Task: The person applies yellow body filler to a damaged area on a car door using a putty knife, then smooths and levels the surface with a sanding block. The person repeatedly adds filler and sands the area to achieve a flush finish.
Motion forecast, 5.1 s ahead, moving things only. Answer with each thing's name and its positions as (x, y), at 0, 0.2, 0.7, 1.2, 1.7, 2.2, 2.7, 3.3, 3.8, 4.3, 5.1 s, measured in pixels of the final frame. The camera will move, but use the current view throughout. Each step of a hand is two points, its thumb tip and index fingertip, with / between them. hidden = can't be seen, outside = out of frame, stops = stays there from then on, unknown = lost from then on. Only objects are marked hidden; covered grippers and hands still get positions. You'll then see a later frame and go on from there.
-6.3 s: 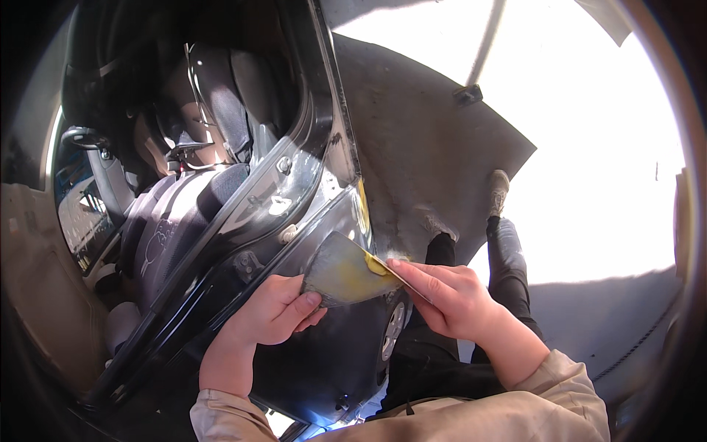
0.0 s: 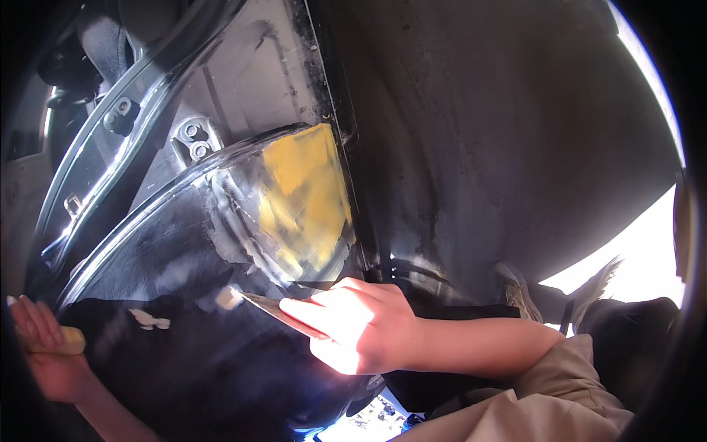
wide putty knife with wooden handle: hidden (47, 260) (181, 271) (115, 199) (133, 238) hidden hidden hidden hidden hidden hidden
rectangular metal filler spreader: (282, 314) (388, 196) (330, 360) (587, 4) (161, 237) (412, 62) (366, 149) (356, 153) (343, 152) (311, 178) (360, 147)
right hand: (320, 331)/(289, 299) (398, 228)/(397, 161) (330, 338)/(195, 373) (567, 63)/outside (232, 272)/(123, 209) (419, 95)/(397, 45) (370, 151)/(359, 137) (360, 158)/(350, 144) (346, 168)/(339, 146) (312, 214)/(313, 160) (364, 167)/(361, 159)

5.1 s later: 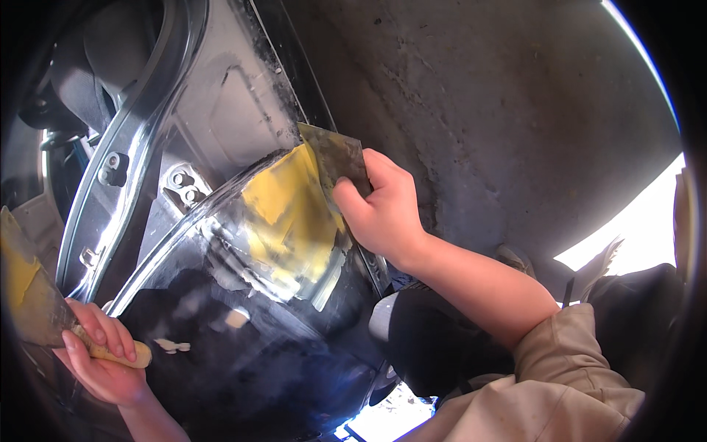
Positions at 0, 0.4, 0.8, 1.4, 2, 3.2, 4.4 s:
wide putty knife with wooden handle: (36, 304) (36, 304) (36, 306) (192, 306) (135, 252) (225, 318) (125, 270)
rectangular metal filler spreader: (336, 164) (333, 157) (336, 150) (233, 325) (213, 271) (306, 355) (246, 298)
left hand: (66, 328)/(76, 312) (65, 326)/(71, 296) (60, 332)/(83, 322) (172, 339)/(193, 358) (151, 313)/(161, 280) (194, 337)/(196, 314) (140, 340)/(151, 310)
right hand: (343, 183)/(339, 175) (341, 170)/(333, 161) (343, 165)/(335, 152) (279, 334)/(155, 318) (269, 279)/(170, 254) (375, 353)/(237, 249) (298, 293)/(248, 289)

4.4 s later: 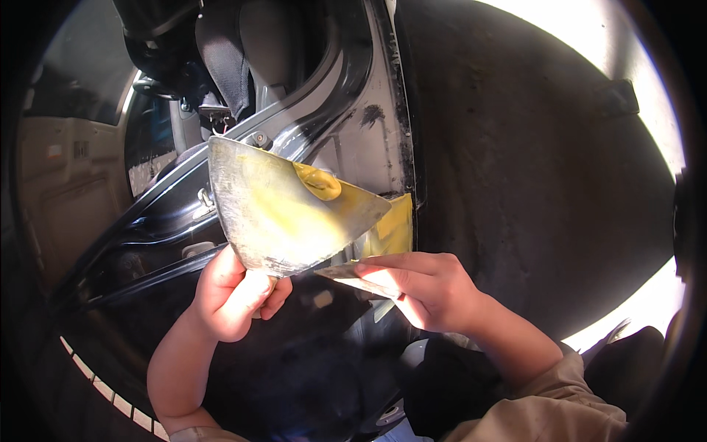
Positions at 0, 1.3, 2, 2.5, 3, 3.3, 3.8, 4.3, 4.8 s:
wide putty knife with wooden handle: (282, 219) (149, 207) (162, 219) (161, 218) (162, 224) (162, 222) (166, 223) stops
rectangular metal filler spreader: (356, 278) (436, 216) (420, 210) (416, 206) (428, 206) (420, 204) (412, 214) (389, 215) (363, 237)
left hand: (263, 275)/(285, 257) (202, 241)/(202, 234) (210, 248)/(214, 238) (211, 253)/(206, 228) (212, 256)/(205, 232) (213, 255)/(209, 233) (214, 255)/(206, 226) (221, 254)/(223, 239) (220, 252)/(221, 241)
right hand: (391, 287)/(367, 270) (441, 217)/(436, 212) (426, 216)/(421, 208) (419, 220)/(414, 204) (430, 217)/(426, 201) (422, 216)/(419, 202) (410, 224)/(409, 198) (392, 246)/(394, 208) (364, 278)/(370, 229)

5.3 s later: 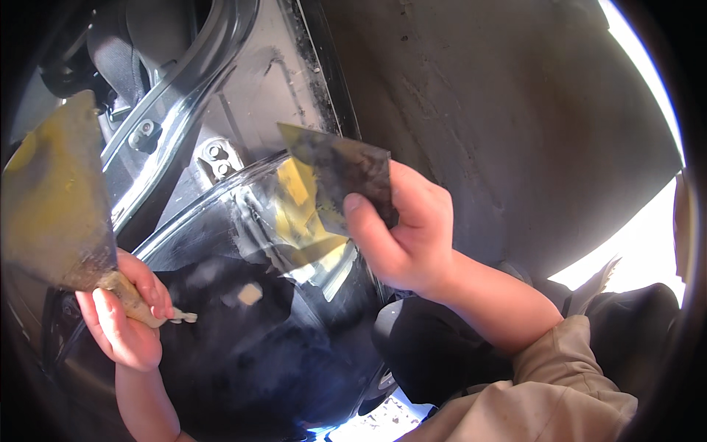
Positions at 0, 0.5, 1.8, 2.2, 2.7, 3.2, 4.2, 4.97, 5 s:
wide putty knife with wooden handle: (66, 221) (247, 302) (50, 318) (41, 308) (44, 317) (43, 314) (170, 318) (86, 271) (91, 271)
rectangular metal filler spreader: (340, 177) (330, 384) (376, 157) (362, 166) (360, 166) (349, 175) (276, 334) (285, 273) (287, 276)
left hand: (95, 291)/(118, 253) (224, 338)/(240, 350) (52, 325)/(68, 301) (48, 317)/(62, 290) (51, 322)/(63, 297) (47, 316)/(61, 289) (158, 347)/(193, 329) (81, 317)/(126, 297) (85, 317)/(130, 296)
right hand: (352, 203)/(337, 173) (374, 372)/(298, 413) (380, 146)/(378, 132) (366, 154)/(359, 150) (361, 153)/(349, 153) (344, 164)/(332, 154) (323, 329)/(281, 335) (316, 287)/(306, 283) (316, 293)/(309, 288)

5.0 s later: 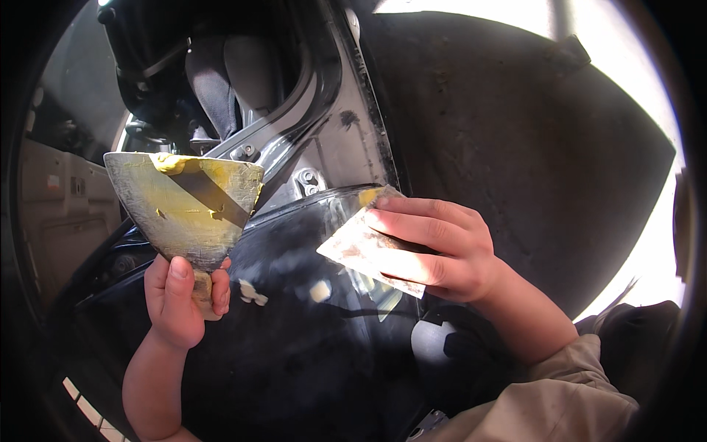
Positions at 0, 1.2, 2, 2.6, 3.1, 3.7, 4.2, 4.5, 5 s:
wide putty knife with wooden handle: (192, 220) hidden (134, 239) stops
rectangular metal filler spreader: (372, 243) (409, 204) (408, 205) (407, 202) (405, 204) (408, 205) (412, 203) (408, 206) (408, 209)
right hand: (390, 262)/(389, 248) (414, 209)/(410, 200) (416, 211)/(411, 201) (414, 210)/(408, 200) (412, 208)/(408, 201) (413, 204)/(407, 201) (419, 204)/(414, 199) (416, 210)/(413, 205) (413, 212)/(410, 206)

